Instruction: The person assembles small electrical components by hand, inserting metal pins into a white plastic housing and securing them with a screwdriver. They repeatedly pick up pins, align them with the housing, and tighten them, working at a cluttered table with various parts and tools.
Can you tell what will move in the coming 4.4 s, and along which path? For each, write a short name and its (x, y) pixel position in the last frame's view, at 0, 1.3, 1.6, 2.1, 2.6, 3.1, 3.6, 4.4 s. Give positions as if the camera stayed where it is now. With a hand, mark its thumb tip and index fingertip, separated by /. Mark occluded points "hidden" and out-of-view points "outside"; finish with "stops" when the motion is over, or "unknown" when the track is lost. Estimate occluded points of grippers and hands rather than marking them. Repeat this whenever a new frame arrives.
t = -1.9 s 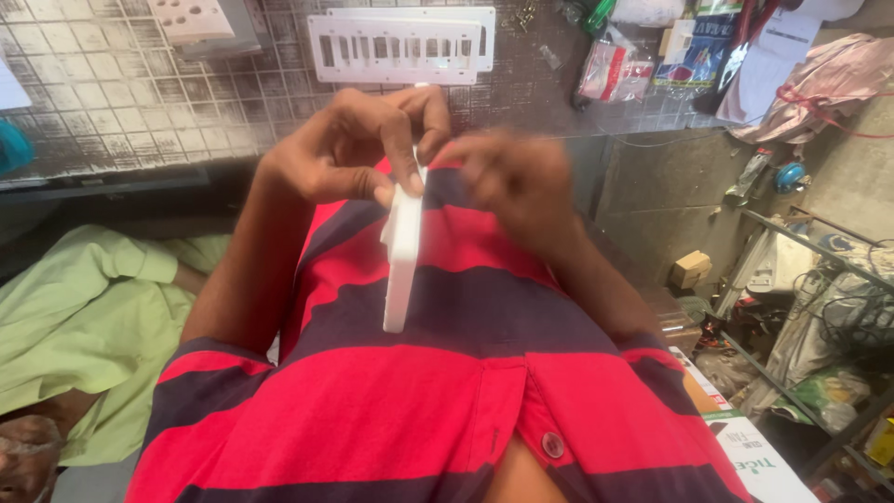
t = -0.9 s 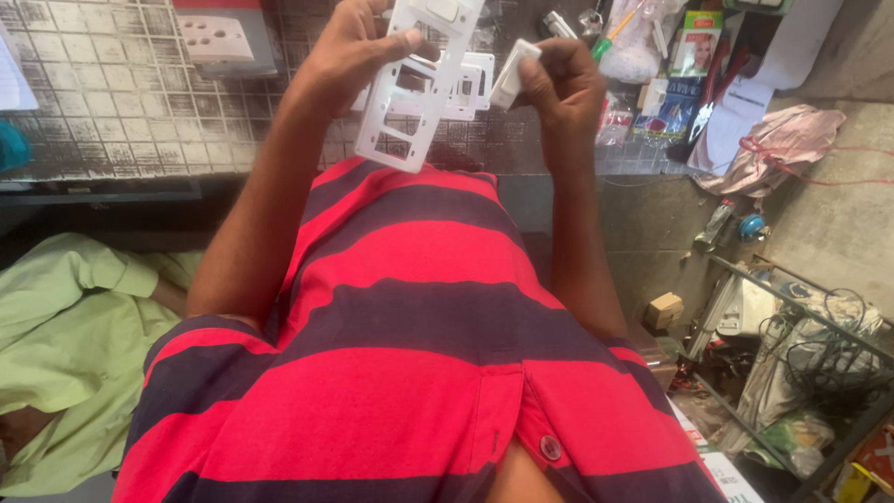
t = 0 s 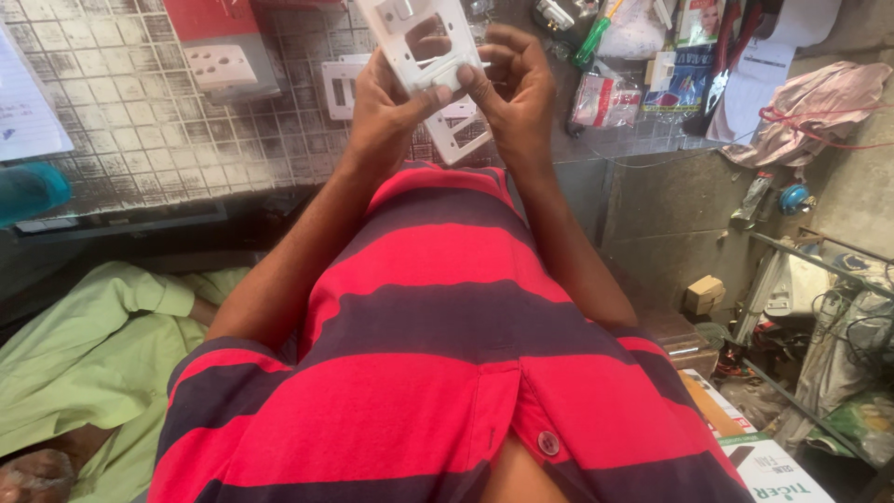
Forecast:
white plastic switch plate: (434, 63) (386, 73) (402, 74) (414, 76) (411, 83) (381, 73) (406, 90) (400, 85)
white rocker switch: (444, 73) (382, 55) (392, 47) (415, 59) (410, 65) (377, 72) (395, 68) (397, 82)
left hand: (446, 91)/(428, 32) (387, 63)/(376, 34) (392, 51)/(386, 30) (423, 60)/(405, 37) (427, 67)/(404, 39) (406, 72)/(373, 34) (381, 62)/(416, 34) (376, 65)/(417, 93)

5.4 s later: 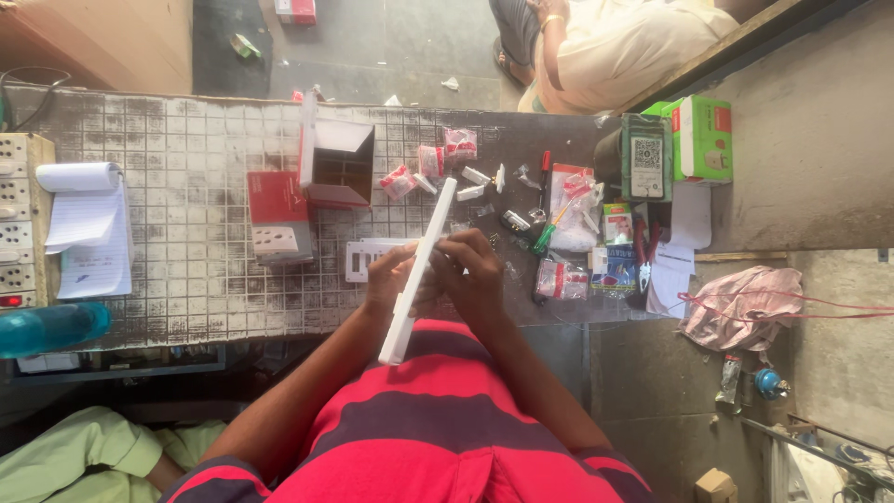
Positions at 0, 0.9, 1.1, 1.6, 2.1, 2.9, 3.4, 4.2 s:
white plastic switch plate: (419, 268) (410, 266) (404, 264) (409, 269) (414, 267) (410, 270) (392, 256) (426, 279)
white rocker switch: hidden hidden hidden hidden hidden hidden (393, 254) (427, 268)
left hand: (409, 241)/(428, 268) (397, 247)/(426, 278) (389, 247)/(421, 278) (397, 248)/(428, 273) (402, 249)/(430, 286) (395, 249)/(423, 275) (398, 257)/(395, 217) (439, 277)/(434, 248)
right hand: (432, 255)/(436, 247) (429, 270)/(431, 246) (426, 270)/(426, 245) (432, 270)/(433, 248) (427, 273)/(434, 250) (431, 274)/(433, 250) (492, 248)/(495, 240) (433, 267)/(437, 270)

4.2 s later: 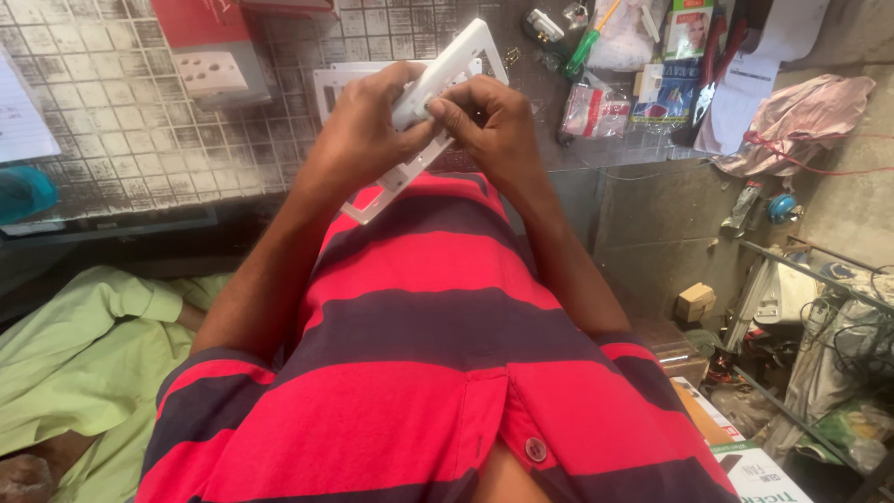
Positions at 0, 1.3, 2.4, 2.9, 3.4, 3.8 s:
white plastic switch plate: (423, 122) (371, 82) (398, 264) (409, 264) (410, 257) (409, 250)
left hand: (440, 118)/(431, 76) (340, 88)/(345, 48) (371, 230)/(405, 209) (379, 234)/(414, 211) (379, 222)/(411, 202) (378, 216)/(413, 195)
right hand: (432, 104)/(437, 108) (534, 61)/(532, 29) (463, 156)/(465, 143) (424, 220)/(421, 208) (425, 213)/(420, 196) (417, 197)/(422, 182)

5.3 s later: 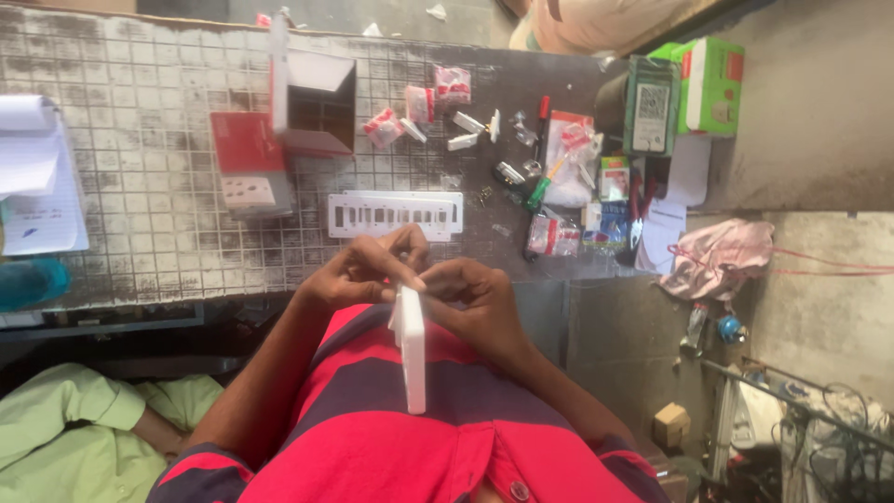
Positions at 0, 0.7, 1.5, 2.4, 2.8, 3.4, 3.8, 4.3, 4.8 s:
right hand: (421, 301)/(422, 289) (435, 293)/(432, 283) (427, 290)/(433, 288) (404, 291)/(419, 281) (401, 283)/(408, 272) (412, 292)/(414, 275) stops

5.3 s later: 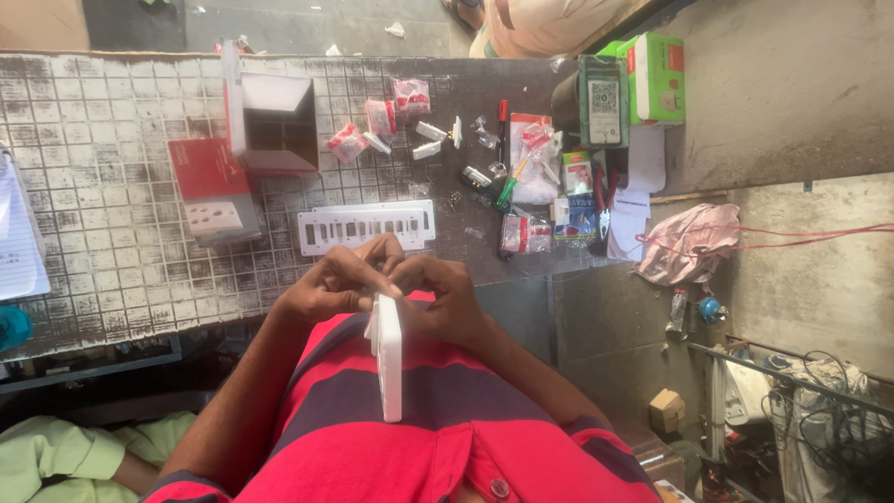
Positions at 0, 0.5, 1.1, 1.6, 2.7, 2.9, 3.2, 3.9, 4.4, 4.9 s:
white plastic switch plate: (388, 349) (388, 347) (406, 341) (404, 342) (364, 332) (379, 264) (308, 215) (366, 203) (398, 211) (390, 211)
white rocker switch: hidden hidden hidden hidden hidden hidden (308, 206) (368, 207) (400, 223) (391, 224)
white rocker switch: (476, 176) (476, 176) (476, 176) (476, 176) hidden hidden (480, 182) (467, 157) (418, 157) (407, 163)
left hand: (364, 315)/(392, 297) (364, 313)/(392, 295) (377, 308)/(406, 288) (376, 310)/(407, 289) (347, 292)/(369, 277) (354, 256)/(359, 243) (304, 207)/(292, 191) (349, 180)/(373, 180) (387, 179)/(401, 161) (393, 160)/(403, 152)
right hand: (388, 306)/(392, 286) (388, 306)/(393, 284) (399, 301)/(405, 278) (404, 300)/(409, 280) (428, 245)/(421, 242) (469, 202)/(469, 196) (469, 190)/(476, 179) (471, 176)/(485, 170) (415, 174)/(453, 145) (404, 183)/(428, 147)

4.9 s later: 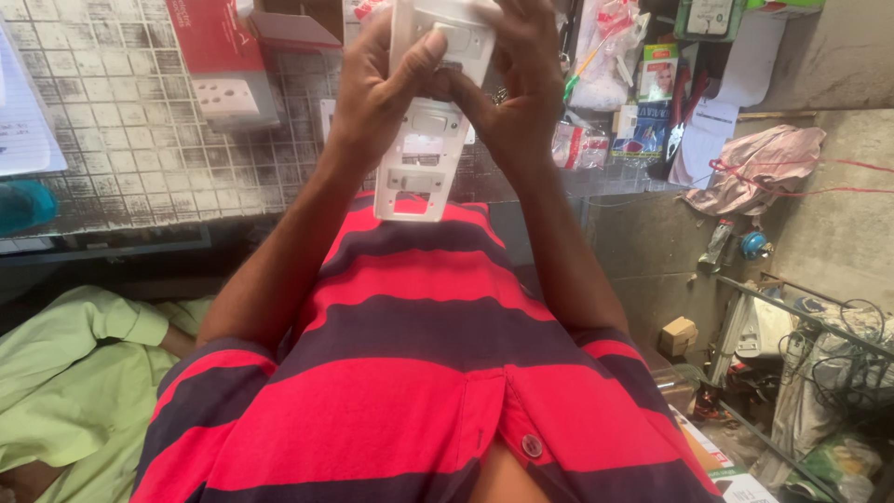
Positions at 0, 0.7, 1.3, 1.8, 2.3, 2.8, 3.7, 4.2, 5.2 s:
white plastic switch plate: (427, 106) (383, 117) (415, 108) (412, 112) (402, 111) (359, 117) (373, 152) (390, 158) (397, 158)
white rocker switch: (427, 123) (374, 116) (415, 117) (416, 118) (405, 119) (398, 127) (385, 142) (391, 135) (403, 124)
white rocker switch: (454, 42) hidden hidden (416, 36) (410, 38) (413, 46) (418, 58) hidden hidden
left hand: (436, 37)/(449, 28) (379, 21)/(372, 35) (435, 28)/(428, 27) (432, 28)/(410, 0) (433, 44)/(408, 2) outside/(372, 28) (385, 48)/(440, 69) (405, 52)/(437, 85) (425, 47)/(447, 79)
right hand: (447, 71)/(482, 22) (505, 107)/(508, 103) (494, 72)/(504, 49) (447, 51)/(450, 32) (435, 44)/(449, 5) (482, 100)/(481, 92) (466, 78)/(465, 68) (440, 66)/(443, 56) (444, 78)/(454, 59)

